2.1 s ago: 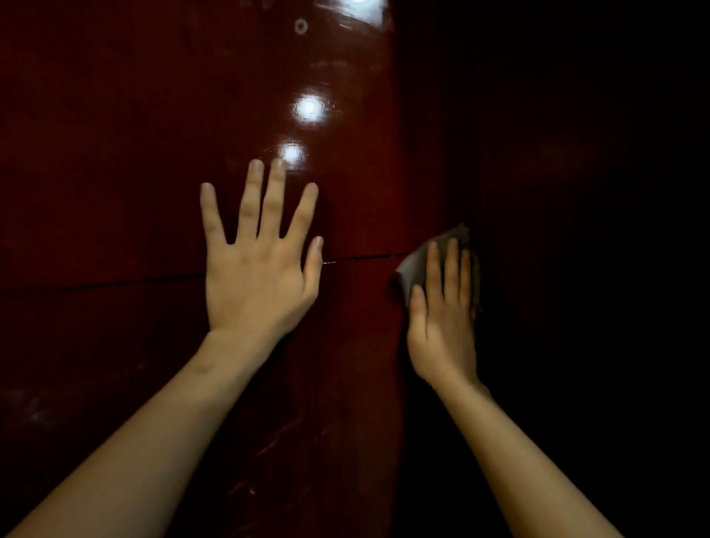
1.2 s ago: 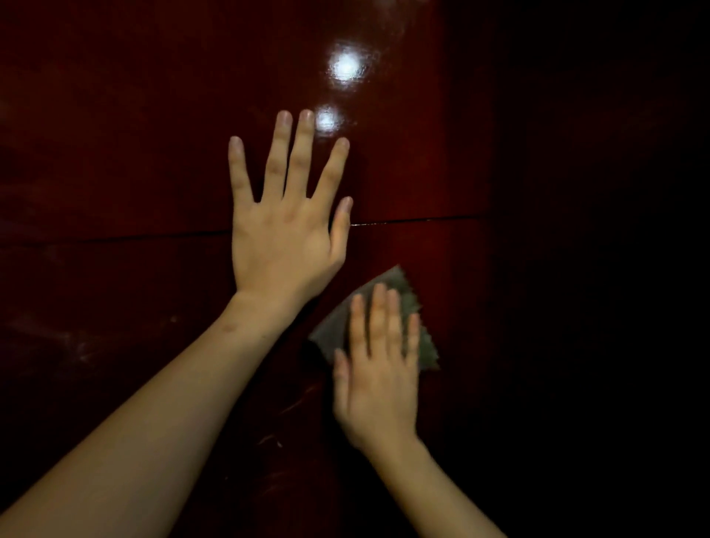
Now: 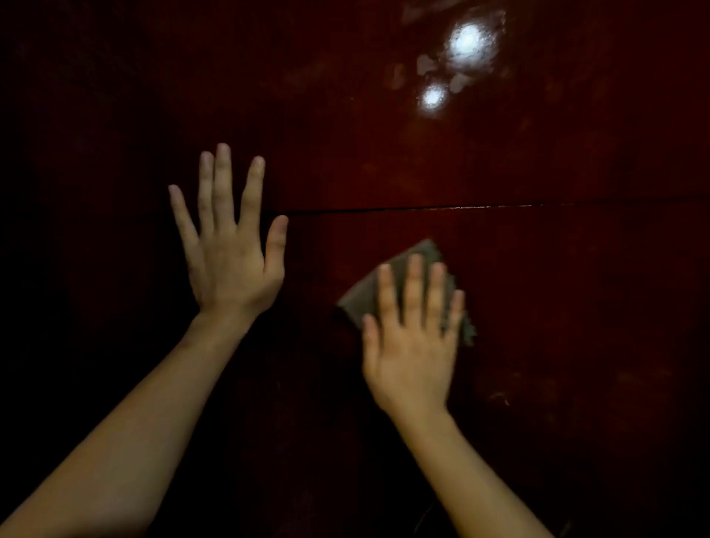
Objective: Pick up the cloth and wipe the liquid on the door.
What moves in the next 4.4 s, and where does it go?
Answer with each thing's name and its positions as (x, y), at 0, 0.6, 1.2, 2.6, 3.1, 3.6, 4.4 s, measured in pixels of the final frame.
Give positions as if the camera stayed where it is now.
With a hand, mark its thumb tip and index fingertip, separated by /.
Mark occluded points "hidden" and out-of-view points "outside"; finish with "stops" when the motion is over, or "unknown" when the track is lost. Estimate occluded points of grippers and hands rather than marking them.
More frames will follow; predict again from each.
gray-green cloth: (407, 296) (356, 294) (229, 280) (632, 375) (697, 327) (704, 435) (616, 445)
left hand: (277, 213)/(249, 156) (145, 263)/(119, 219) (99, 285)/(99, 233) (483, 332)/(467, 275) (639, 341)/(629, 282) (644, 339)/(640, 283) (450, 366)/(448, 319)
right hand: (372, 315)/(394, 263) (323, 314)/(346, 264) (203, 315)/(209, 261) (600, 379)/(654, 352) (659, 344)/(708, 306) (665, 445)/outside (579, 449)/(622, 420)

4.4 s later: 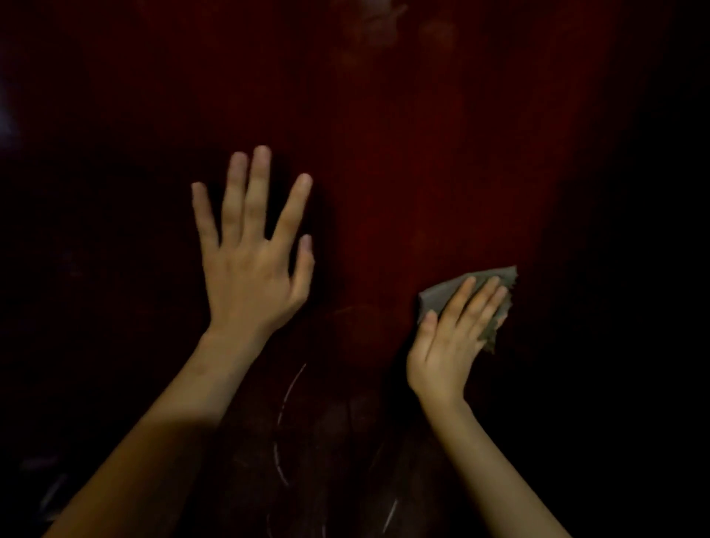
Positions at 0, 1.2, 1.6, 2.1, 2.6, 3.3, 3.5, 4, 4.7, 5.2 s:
gray-green cloth: (470, 302) (147, 350) (27, 303) outside (151, 376) (250, 387) (348, 370) (453, 362) (493, 363) (246, 411)
left hand: (300, 227)/(291, 166) outside outside outside outside (151, 337)/(95, 309) (243, 323)/(196, 292) (335, 327)/(293, 298) (191, 351)/(140, 329) (124, 369)/(70, 342)
right hand: (438, 309)/(481, 279) (135, 379)/(106, 336) (12, 344)/outside outside (143, 399)/(112, 366) (215, 414)/(210, 377) (323, 382)/(332, 345) (422, 364)/(457, 335) (462, 371)/(502, 347) (215, 443)/(213, 407)

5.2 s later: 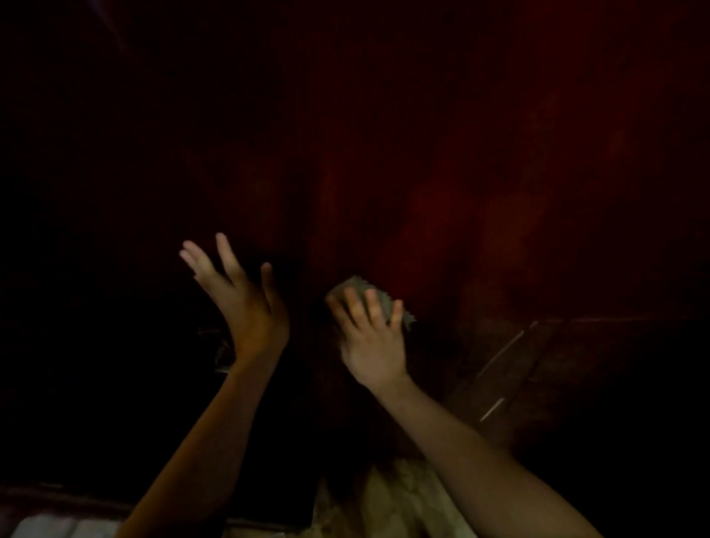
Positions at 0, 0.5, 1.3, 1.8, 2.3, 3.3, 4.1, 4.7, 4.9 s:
gray-green cloth: (367, 305) (495, 313) (563, 320) (681, 313) (683, 321) (450, 257) (296, 323) (210, 341) (217, 340)
left hand: (263, 257)/(216, 230) (351, 252)/(306, 223) unknown
right hand: (342, 330)/(336, 299) (462, 323)/(489, 299) (525, 329)/(557, 304) (645, 315)/outside (651, 325)/outside (407, 268)/(439, 221) (291, 340)/(270, 316) (228, 356)/(194, 348) (235, 349)/(201, 347)

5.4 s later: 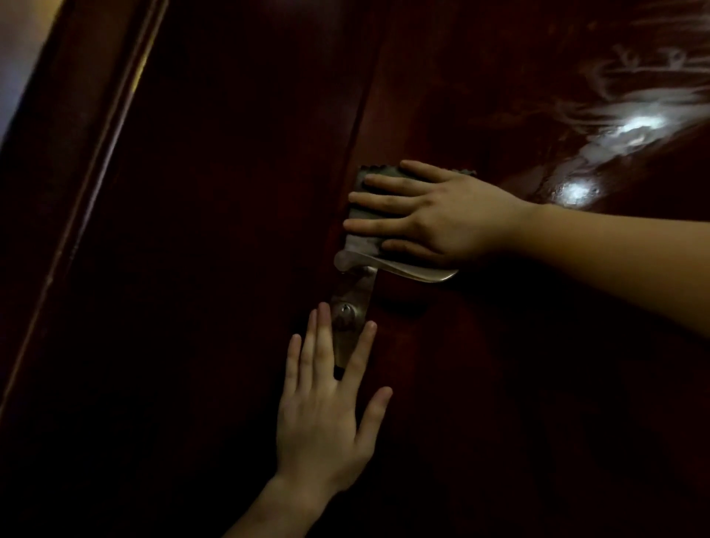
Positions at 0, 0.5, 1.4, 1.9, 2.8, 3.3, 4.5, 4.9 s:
gray-green cloth: (399, 209) (343, 269) (400, 285) (355, 312) (381, 329) (410, 336) (627, 436) outside
left hand: (385, 380)/(365, 319) (379, 383)/(365, 328) (380, 382)/(365, 320) (363, 464)/(294, 378) (366, 456)/(315, 381) (375, 454)/(328, 375) (495, 466)/(465, 386) (635, 434)/(596, 345)
right hand: (384, 242)/(346, 216) (349, 270)/(315, 238) (417, 294)/(388, 248) (336, 360)/(319, 305) (370, 370)/(341, 321) (394, 385)/(367, 329) (602, 474)/(572, 395) outside

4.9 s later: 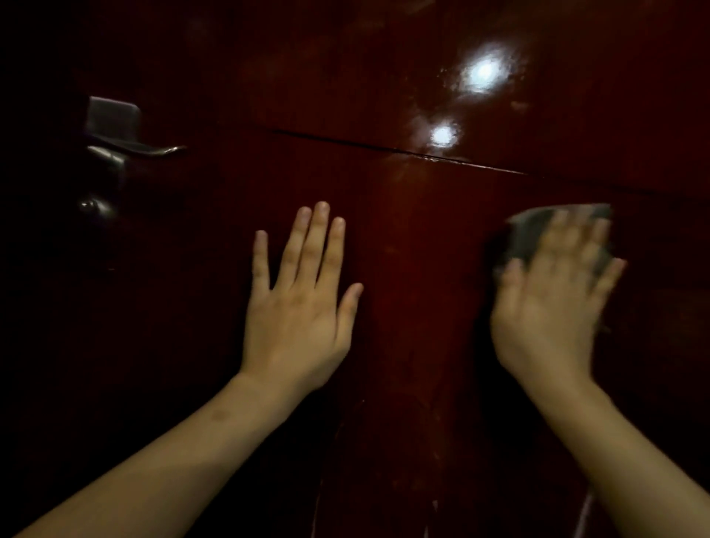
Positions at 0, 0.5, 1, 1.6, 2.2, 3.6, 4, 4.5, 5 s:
gray-green cloth: (555, 251) (700, 335) (661, 335) (685, 366) (699, 448) (607, 525) (306, 422) (411, 270) (359, 265)
left hand: (354, 284)/(330, 219) (440, 313)/(436, 246) (498, 335)/(497, 265) (541, 339)/(545, 272) (542, 343)/(545, 278) (387, 375)/(391, 307) (239, 337)/(226, 270) (215, 330)/(200, 265) (150, 347)/(135, 285)
right hand: (514, 267)/(564, 220) (669, 352)/(704, 306) (635, 362)/(655, 306) (661, 392)/(682, 336) (661, 468)/(701, 419) (565, 523)/(622, 493) (283, 458)/(285, 392) (377, 297)/(411, 240) (330, 284)/(355, 226)

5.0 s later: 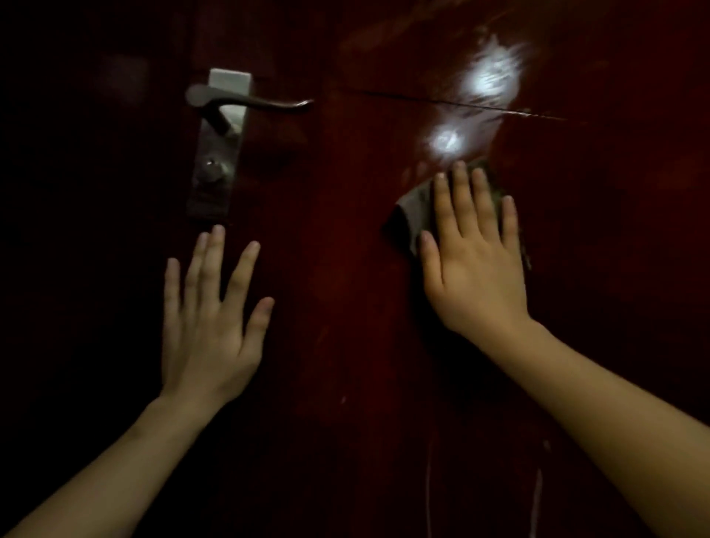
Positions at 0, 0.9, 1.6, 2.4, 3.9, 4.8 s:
gray-green cloth: (457, 214) (276, 331) (202, 419) (244, 405) (497, 446) outside
left hand: (264, 297)/(247, 241) (212, 453)/(175, 393) (202, 524)/(146, 458) (207, 525)/(166, 459) (444, 470)/(399, 403) (692, 516)/(675, 440)
right hand: (430, 233)/(451, 179) (252, 373)/(248, 307) (176, 485)/(156, 417) (237, 450)/(209, 397) (467, 479)/(483, 418) outside

